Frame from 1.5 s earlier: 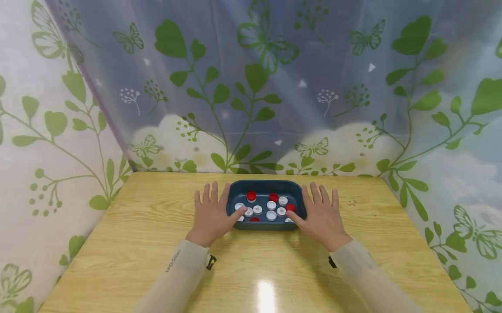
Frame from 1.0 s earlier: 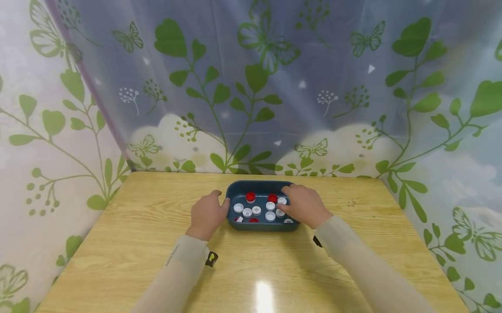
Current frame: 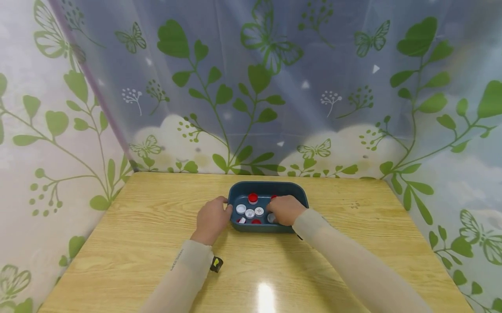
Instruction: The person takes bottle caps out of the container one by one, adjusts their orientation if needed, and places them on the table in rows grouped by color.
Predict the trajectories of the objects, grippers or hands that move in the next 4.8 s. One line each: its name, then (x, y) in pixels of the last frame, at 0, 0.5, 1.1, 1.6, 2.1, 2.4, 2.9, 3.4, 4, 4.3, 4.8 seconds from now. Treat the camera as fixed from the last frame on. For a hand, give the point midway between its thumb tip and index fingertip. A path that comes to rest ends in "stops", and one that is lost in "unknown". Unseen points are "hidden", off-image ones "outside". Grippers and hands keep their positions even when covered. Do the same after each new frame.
white bottle cap with green logo: (271, 217) (273, 204) (276, 216) (264, 245) (249, 251) (242, 253) (240, 253) stops
right hand: (270, 216) (271, 202) (274, 215) (262, 241) (249, 249) (245, 250) (241, 249) (240, 249) (279, 205) (281, 208) (280, 211)

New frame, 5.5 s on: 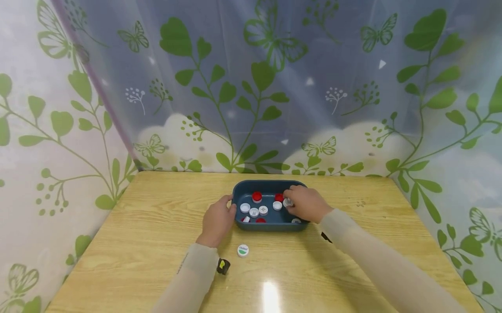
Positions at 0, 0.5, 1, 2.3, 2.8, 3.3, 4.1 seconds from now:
white bottle cap with QR code: (288, 203) (284, 203) (273, 230) (256, 249) stops
right hand: (285, 202) (281, 203) (271, 229) (255, 247) (255, 248) (254, 248) (271, 202)

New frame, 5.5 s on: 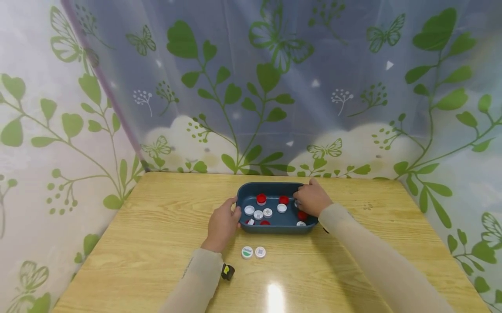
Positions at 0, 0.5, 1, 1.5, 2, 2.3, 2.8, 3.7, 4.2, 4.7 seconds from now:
white bottle cap with QR code: (297, 203) (289, 204) (280, 204) (277, 249) (277, 251) (273, 251) stops
right hand: (295, 201) (296, 200) (277, 206) (274, 246) (275, 249) (270, 250) (267, 252) (295, 219) stops

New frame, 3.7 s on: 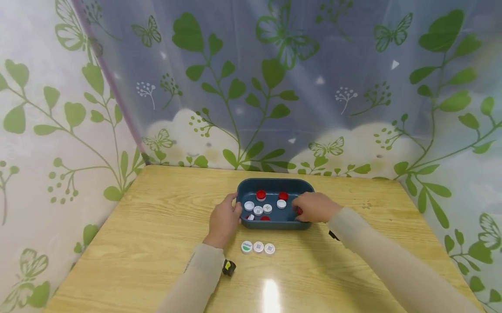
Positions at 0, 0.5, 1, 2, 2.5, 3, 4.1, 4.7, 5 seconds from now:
white bottle cap with QR code: (300, 220) (299, 220) hidden hidden (291, 213) (284, 252) (281, 248) stops
right hand: (295, 215) (295, 217) (295, 217) (293, 217) (287, 210) (280, 249) (277, 247) (284, 208) (282, 204)

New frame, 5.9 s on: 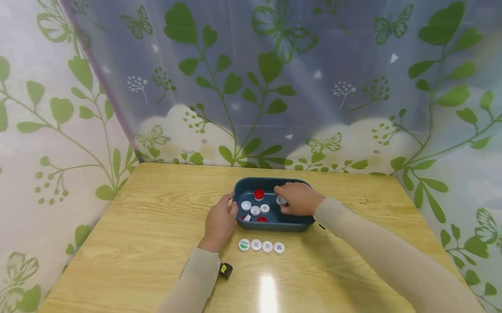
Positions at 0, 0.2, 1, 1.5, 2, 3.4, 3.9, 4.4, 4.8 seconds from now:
white bottle cap with green print: (281, 200) (284, 199) (294, 251) stops
right hand: (279, 200) (281, 200) (290, 248) (290, 247) (288, 246) (275, 201) (262, 210) (264, 214) (268, 214)

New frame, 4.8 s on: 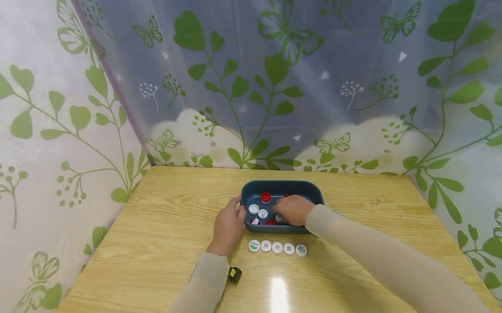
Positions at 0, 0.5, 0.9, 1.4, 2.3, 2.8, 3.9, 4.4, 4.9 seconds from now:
white bottle cap with QR code: (279, 217) (281, 218) (281, 219) (281, 218) (281, 218) (282, 218) (254, 261) (253, 260) (252, 257)
right hand: (277, 215) (280, 217) (280, 218) (280, 218) (279, 218) (278, 218) (256, 255) (257, 259) (256, 242)

